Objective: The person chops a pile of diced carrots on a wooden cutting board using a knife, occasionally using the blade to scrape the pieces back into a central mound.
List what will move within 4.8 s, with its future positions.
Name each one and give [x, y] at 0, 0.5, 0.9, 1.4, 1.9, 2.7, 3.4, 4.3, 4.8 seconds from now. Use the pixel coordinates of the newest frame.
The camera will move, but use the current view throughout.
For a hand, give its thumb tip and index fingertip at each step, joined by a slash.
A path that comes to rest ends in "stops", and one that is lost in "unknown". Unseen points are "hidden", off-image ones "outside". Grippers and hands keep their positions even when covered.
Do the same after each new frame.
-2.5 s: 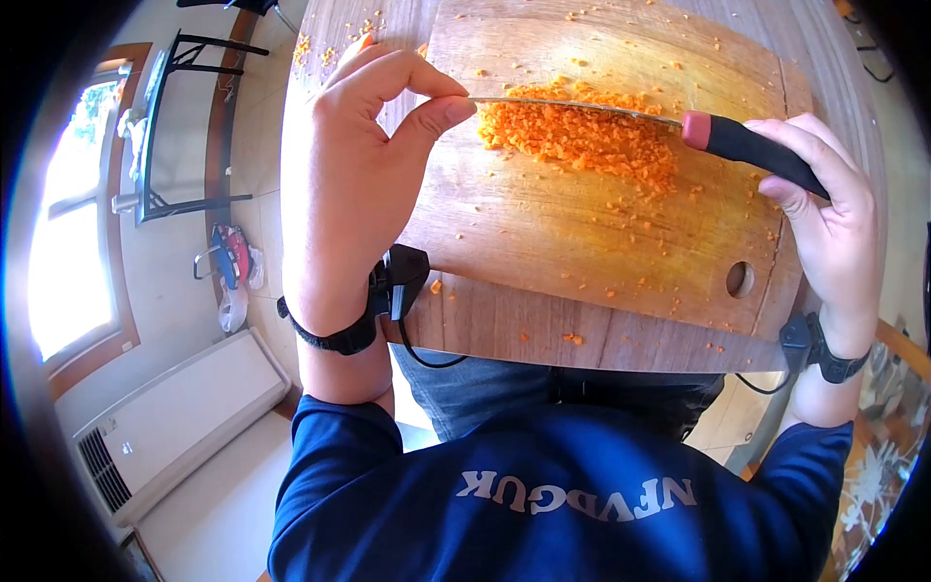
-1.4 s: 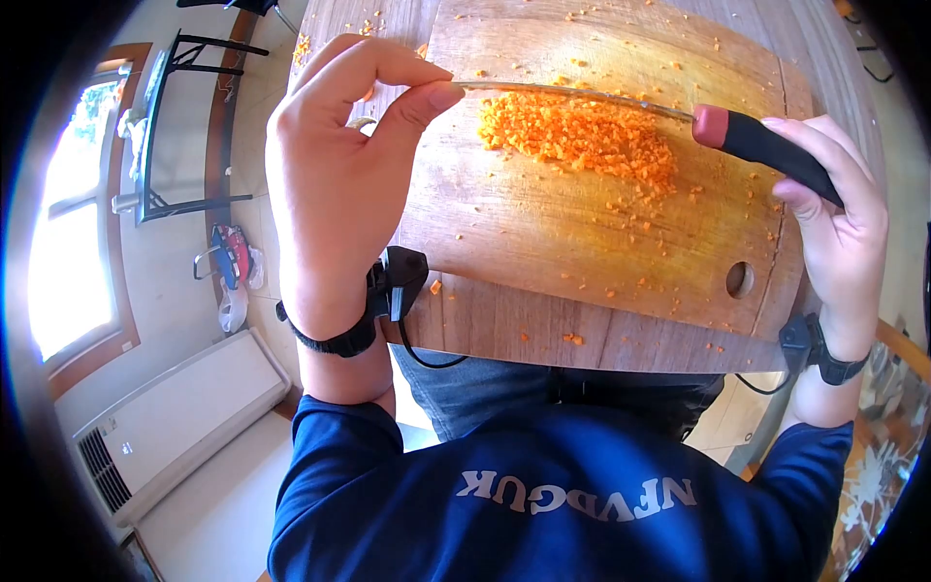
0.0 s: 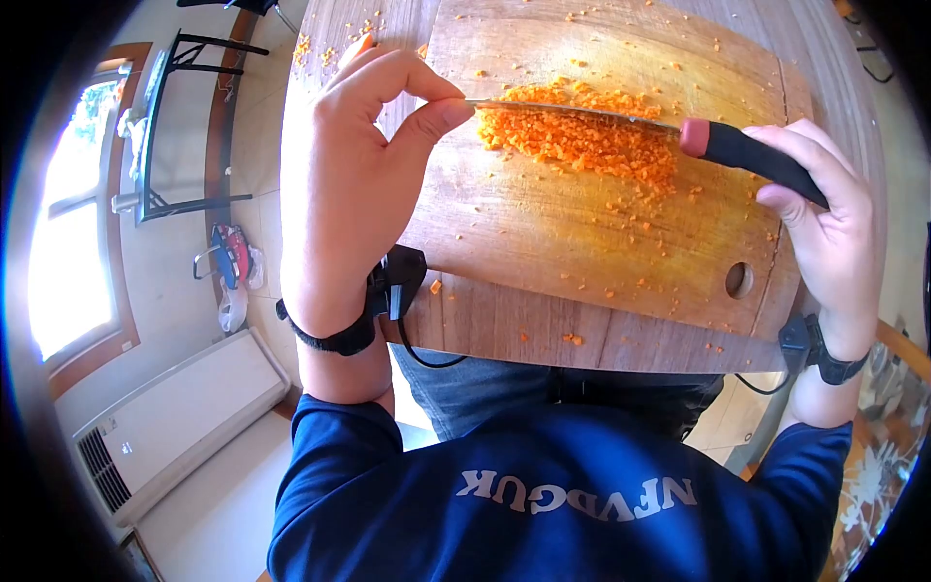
knife with black and red handle: [659, 128] [659, 131] [659, 130] [662, 129] [668, 133] [668, 136] [665, 136] [679, 131] [679, 141]
right hand: [759, 189]/[757, 134] [755, 192]/[755, 138] [760, 190]/[758, 136] [759, 186]/[758, 135] [760, 193]/[763, 139] [763, 186]/[767, 141] [756, 187]/[759, 139] [775, 193]/[784, 138] [772, 202]/[779, 148]

